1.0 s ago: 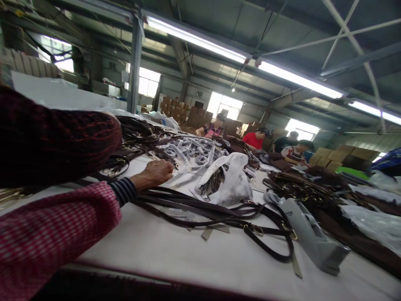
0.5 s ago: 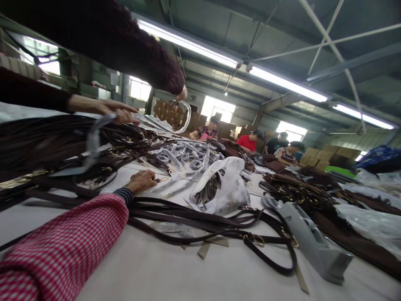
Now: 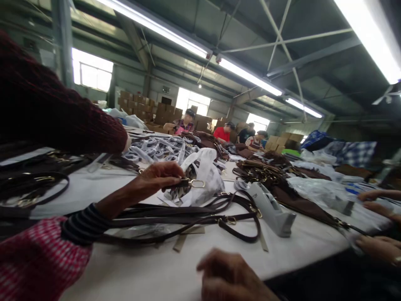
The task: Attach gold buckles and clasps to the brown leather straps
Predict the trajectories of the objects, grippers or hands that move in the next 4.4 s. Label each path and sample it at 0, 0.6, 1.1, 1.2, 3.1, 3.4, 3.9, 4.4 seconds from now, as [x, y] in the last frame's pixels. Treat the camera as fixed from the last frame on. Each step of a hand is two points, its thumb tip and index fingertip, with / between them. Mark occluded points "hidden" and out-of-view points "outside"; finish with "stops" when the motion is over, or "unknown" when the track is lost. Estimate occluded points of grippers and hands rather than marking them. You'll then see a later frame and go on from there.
short brown strap with gold clasp and buckle: [185, 182] [207, 192] [193, 175] [193, 182] [198, 219] [198, 216] [181, 188] [169, 174]
long brown leather strap: hidden hidden [189, 227] [183, 218] [222, 259] [214, 237] [224, 225] [224, 241]
left hand: [182, 180]/[182, 179] [209, 200]/[207, 201] [206, 187]/[196, 183] [207, 194]/[202, 194] [207, 238]/[204, 237] [204, 235]/[204, 232] [190, 204]/[189, 203] [178, 151]/[181, 171]
right hand: [205, 257]/[197, 248] [220, 190]/[217, 191] [225, 219]/[220, 218] [222, 207]/[221, 210] [253, 273]/[248, 263] [218, 230]/[222, 249] [226, 220]/[228, 233] [207, 200]/[202, 208]

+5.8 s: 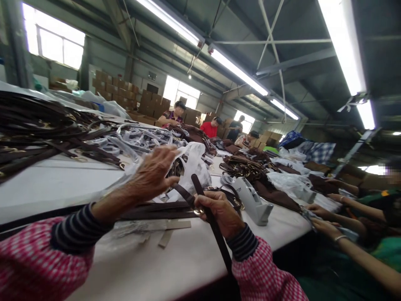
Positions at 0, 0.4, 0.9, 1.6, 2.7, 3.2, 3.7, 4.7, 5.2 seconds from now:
short brown strap with gold clasp and buckle: [182, 192] [184, 197] [173, 192] [173, 192] [178, 220] [172, 230] [174, 241] [180, 236] [179, 235]
long brown leather strap: [217, 234] [220, 233] [200, 244] [204, 238] [210, 231] [212, 239] [209, 249] [211, 252] [211, 252]
left hand: [176, 180]/[180, 163] [196, 201]/[198, 197] [192, 185]/[190, 186] [188, 175]/[190, 191] [202, 204]/[204, 204] [206, 202]/[204, 211] [210, 227]/[205, 228] [209, 218]/[211, 230] [209, 217]/[207, 230]
right hand: [197, 197]/[196, 205] [211, 193]/[205, 201] [194, 205]/[188, 223] [196, 188]/[190, 203] [196, 186]/[193, 193] [199, 182]/[188, 194] [216, 164]/[214, 173] [214, 199]/[210, 208] [214, 200]/[211, 206]

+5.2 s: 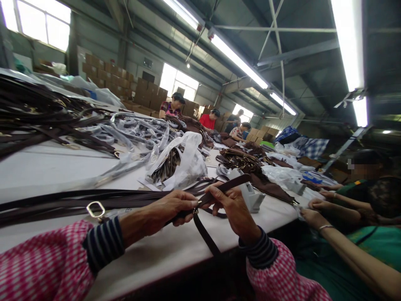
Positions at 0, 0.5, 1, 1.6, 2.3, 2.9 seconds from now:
short brown strap with gold clasp and buckle: [174, 218] [109, 230] [190, 196] [190, 197] [186, 193] [184, 206]
long brown leather strap: [204, 232] [202, 234] [206, 228] [201, 235] [192, 238] [195, 237]
left hand: [203, 202]/[202, 214] [196, 208]/[196, 215] [195, 204]/[196, 196] [195, 209]/[198, 196] [199, 209]/[198, 192] [194, 197]/[179, 205]
right hand: [208, 186]/[205, 192] [197, 193]/[196, 207] [215, 186]/[212, 185] [209, 203]/[207, 210] [194, 195]/[197, 193] [185, 208]/[190, 204]

